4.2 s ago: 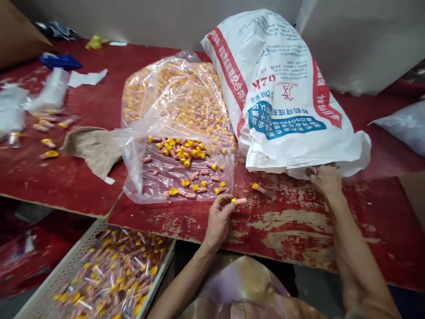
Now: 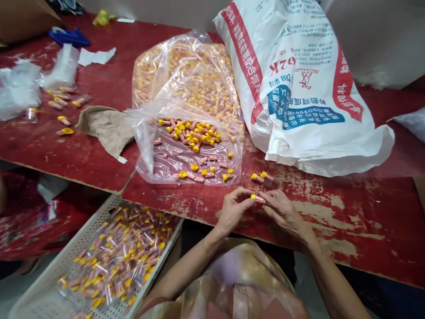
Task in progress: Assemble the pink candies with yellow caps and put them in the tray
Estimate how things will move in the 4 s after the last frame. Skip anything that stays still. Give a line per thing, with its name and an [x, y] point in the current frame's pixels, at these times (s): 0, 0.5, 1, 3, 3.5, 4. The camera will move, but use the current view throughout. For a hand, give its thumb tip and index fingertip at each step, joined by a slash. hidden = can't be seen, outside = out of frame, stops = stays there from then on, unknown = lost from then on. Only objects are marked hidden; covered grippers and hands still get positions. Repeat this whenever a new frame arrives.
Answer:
pink candy with yellow cap: hidden hidden hidden [203, 178] [223, 185] [237, 189]
left hand: [256, 198]/[254, 195] [252, 200]/[258, 193] [245, 192]/[251, 189] [196, 183]/[195, 177] [217, 190]/[216, 184] [231, 195]/[228, 188]
right hand: [266, 207]/[258, 193] [254, 203]/[251, 191] [260, 181]/[262, 176] unknown

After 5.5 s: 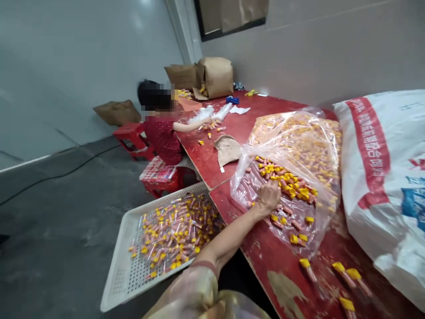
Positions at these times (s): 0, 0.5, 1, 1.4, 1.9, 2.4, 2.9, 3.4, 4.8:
pink candy with yellow cap: [359, 280] [359, 280] [359, 280] [359, 280] [359, 280] [359, 280] [366, 279] [255, 240] hidden
pink candy with yellow cap: [343, 273] [343, 273] [343, 273] [343, 273] [343, 273] [343, 273] [395, 281] [223, 249] hidden
pink candy with yellow cap: [349, 308] [349, 308] [349, 308] [349, 308] [349, 308] [349, 308] [361, 278] [256, 248] hidden
pink candy with yellow cap: [308, 269] [308, 269] [308, 269] [308, 269] [308, 269] [325, 269] [343, 270] [243, 248] hidden
pink candy with yellow cap: hidden [279, 223] [303, 243] [345, 309] [332, 314] [365, 315] [350, 274] [251, 249] hidden
left hand: [280, 190]/[280, 188] [285, 223]/[277, 220] [302, 244]/[297, 237] [343, 303]/[337, 295] [319, 299]/[336, 301] [317, 276]/[321, 272] [352, 275]/[340, 264] [251, 253]/[246, 238] [274, 183]/[271, 176]

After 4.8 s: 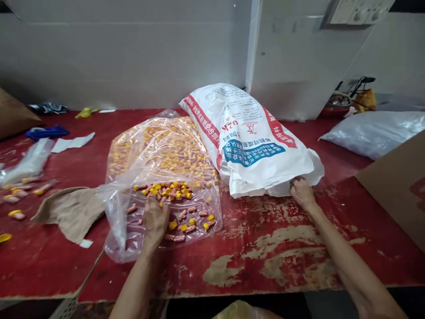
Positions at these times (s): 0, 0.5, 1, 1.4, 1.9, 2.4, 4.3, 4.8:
pink candy with yellow cap: hidden [193, 241] [208, 237] [238, 235] [232, 237] [236, 237] [244, 214] [244, 214]
pink candy with yellow cap: hidden hidden hidden hidden hidden hidden [186, 219] [207, 244]
clear plastic tube: hidden hidden hidden [253, 229] [254, 220] [247, 229] [250, 217] [250, 217]
left hand: [164, 202]/[159, 197] [191, 246]/[187, 242] [199, 244]/[195, 239] [229, 241]/[225, 236] [226, 244]/[222, 239] [228, 244]/[224, 240] [187, 218]/[186, 212] [220, 245]/[217, 238]

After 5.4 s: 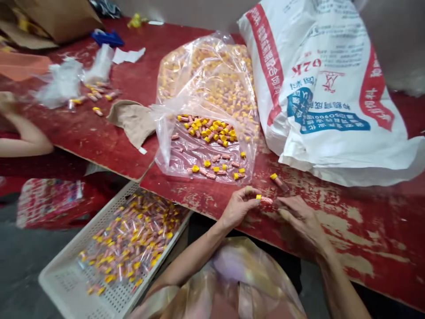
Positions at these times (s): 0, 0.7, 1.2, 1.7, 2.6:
pink candy with yellow cap: [264, 198] [260, 197] [261, 202] [268, 192] [273, 187]
clear plastic tube: [280, 204] [276, 198] [266, 207] [272, 197] [279, 191]
left hand: [261, 200]/[258, 194] [258, 198]/[254, 193] [256, 202]/[263, 200] [245, 176]/[251, 174] [238, 174]/[236, 169]
right hand: [285, 211]/[281, 202] [273, 202]/[279, 194] [263, 207]/[261, 199] [271, 198]/[269, 189] [346, 154]/[343, 156]

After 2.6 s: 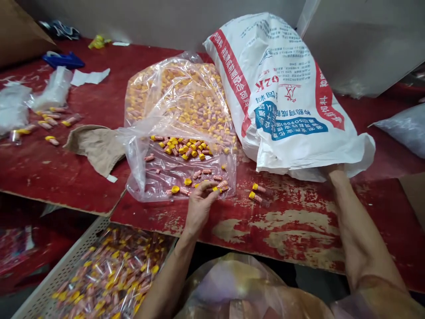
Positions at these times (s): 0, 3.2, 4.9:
pink candy with yellow cap: [220, 188] [249, 201] [249, 201]
left hand: [219, 190]/[216, 185] [241, 212]/[242, 208] [184, 162]/[184, 155]
right hand: [314, 155]/[313, 156] [308, 181]/[311, 176] unknown

